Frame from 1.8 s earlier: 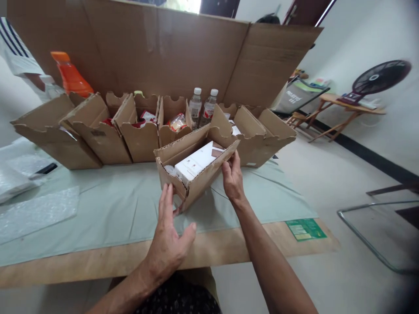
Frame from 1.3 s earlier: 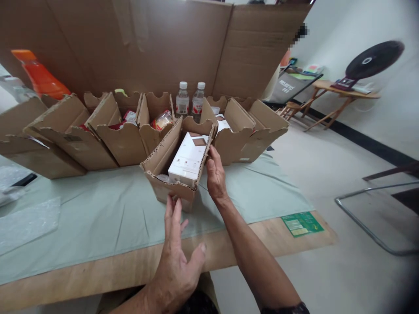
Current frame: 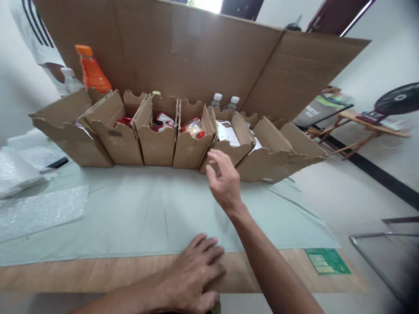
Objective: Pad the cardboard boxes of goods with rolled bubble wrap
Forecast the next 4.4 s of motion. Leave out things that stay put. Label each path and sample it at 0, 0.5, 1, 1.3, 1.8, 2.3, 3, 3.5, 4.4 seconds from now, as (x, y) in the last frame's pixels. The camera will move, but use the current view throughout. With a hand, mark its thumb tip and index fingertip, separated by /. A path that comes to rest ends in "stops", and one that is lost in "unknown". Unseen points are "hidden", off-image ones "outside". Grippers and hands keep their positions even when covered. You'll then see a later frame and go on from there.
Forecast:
cardboard box with rice cracker pack: (194, 135) (191, 169) (242, 241) (206, 185) (191, 166) stops
bubble wrap sheet: (43, 212) (43, 212) (43, 212) (43, 212) (43, 212) (108, 206) (178, 227) (197, 232) (185, 226)
left hand: (217, 302)/(228, 275) (173, 232)/(168, 209) (178, 247)/(169, 216) (163, 205)/(160, 187) (132, 213)/(133, 199) (129, 222)/(136, 219) (157, 240)/(161, 228) (163, 223)/(164, 228) (163, 233)/(169, 223)
right hand: (209, 166)/(203, 153) (204, 191)/(195, 195) (273, 303)/(278, 267) (225, 212)/(225, 203) (213, 204)/(212, 202) (211, 211)/(209, 208) (202, 247)/(195, 239) (224, 232)/(222, 232) (236, 240)/(229, 226)

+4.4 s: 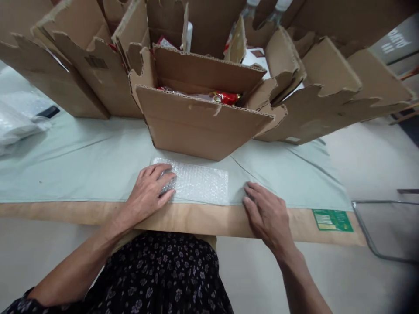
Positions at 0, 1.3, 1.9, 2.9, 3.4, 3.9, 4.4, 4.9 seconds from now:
bubble wrap sheet: (193, 182) (174, 195) (170, 187) (166, 187) (182, 204) (200, 158) (215, 119) (216, 131)
left hand: (171, 186)/(176, 178) (163, 235)/(173, 217) (165, 216)/(168, 200) (157, 190)/(156, 175) (178, 193)/(185, 175) (154, 131)/(161, 126) (157, 133)/(161, 128) (159, 133)/(162, 130)
right hand: (246, 197)/(241, 184) (189, 232)/(183, 209) (188, 208)/(176, 207) (177, 193)/(173, 187) (197, 205)/(195, 204) unknown

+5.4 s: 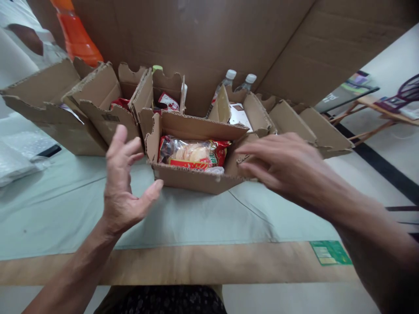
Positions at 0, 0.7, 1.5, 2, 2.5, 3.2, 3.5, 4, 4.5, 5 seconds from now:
cardboard box with rice cracker pack: (195, 155) (159, 210) (175, 170) (178, 169) (195, 159) (209, 100) stops
cardboard box with dark red pouches: (160, 98) (160, 98) (160, 98) (160, 98) (160, 98) (160, 98) (160, 98) (150, 128) (223, 231) (219, 165)
left hand: (160, 180)/(142, 148) (124, 249)/(108, 218) (174, 242)/(142, 206) (193, 259)/(174, 225) (212, 246)/(205, 211) (213, 196)/(212, 180) (182, 254)/(196, 236) (144, 222)/(138, 203) (145, 245)/(123, 209) (165, 190)/(164, 167)
right hand: (254, 164)/(248, 163) (213, 254)/(217, 217) (219, 161)/(219, 137) (220, 145)/(216, 129) (222, 158)/(209, 162) (224, 158)/(211, 162) (200, 151)/(199, 136) (171, 146)/(166, 146) (297, 274)/(294, 221) (224, 194)/(230, 187)

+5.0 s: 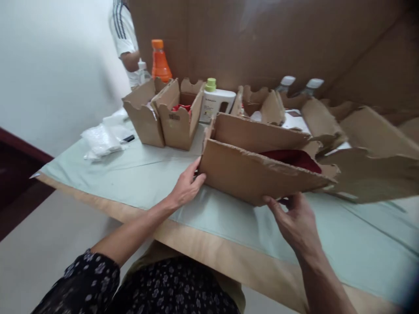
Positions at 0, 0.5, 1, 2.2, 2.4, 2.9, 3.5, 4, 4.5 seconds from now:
cardboard box with dark red pouches: (262, 163) (253, 157) stops
long bubble wrap sheet: (100, 140) (87, 142) (138, 166) (216, 216) (222, 213) (222, 213) (223, 221) (191, 232) (180, 198)
left hand: (204, 179)/(206, 161) (94, 146)/(82, 142) (160, 193)/(162, 195) (165, 194)/(163, 178) (175, 199)/(173, 176) (196, 221)/(201, 200) (170, 200)/(168, 197) (178, 174)/(180, 155) (174, 220)/(178, 203)
right hand: (263, 196)/(271, 194) (258, 204)/(265, 198) (260, 212)/(262, 201) (279, 232)/(268, 226) (271, 224)/(267, 211) (248, 233)/(251, 213) (265, 227)/(264, 227) (201, 279)/(206, 240) (211, 214)/(207, 191)

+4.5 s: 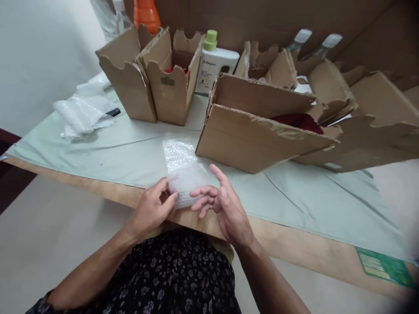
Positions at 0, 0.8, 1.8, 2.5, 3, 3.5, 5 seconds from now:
cardboard box with dark red pouches: (262, 126) (262, 126) (262, 126) (262, 126) (262, 126) (260, 130) (250, 132)
long bubble wrap sheet: (185, 173) (202, 201) (199, 195) (199, 203) (244, 222) hidden (228, 86)
left hand: (176, 197)/(178, 180) (191, 229)/(198, 228) (189, 209)/(193, 197) (189, 206)/(181, 177) (233, 208)/(231, 180) (219, 146)/(228, 144) (219, 146)/(210, 120)
right hand: (217, 189)/(210, 167) (209, 227)/(197, 224) (206, 216)/(201, 205) (208, 207)/(200, 200) (234, 224)/(236, 225) (358, 105)/(355, 98) (278, 158)/(278, 147)

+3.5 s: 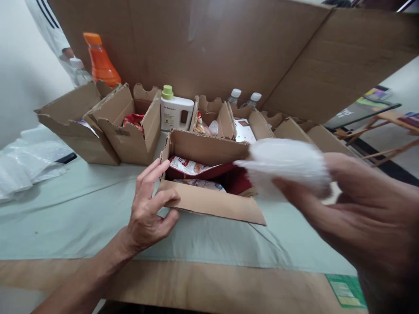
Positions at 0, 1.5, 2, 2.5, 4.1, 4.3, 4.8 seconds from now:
cardboard box with dark red pouches: (209, 179) (207, 175) (160, 194) (192, 226) (180, 171) (171, 161) (163, 151)
long bubble wrap sheet: (285, 167) (158, 161) stops
left hand: (172, 200)/(177, 200) (176, 195)/(167, 167) (135, 217)/(123, 194) (144, 217)/(149, 188) (149, 210)/(155, 177) (144, 186)/(157, 170) (153, 186)/(149, 185)
right hand: (263, 175)/(261, 167) (231, 201)/(232, 185) (197, 233)/(199, 211) (192, 297)/(210, 256) (187, 214)/(190, 201) (185, 207)/(184, 191) (183, 213)/(182, 188)

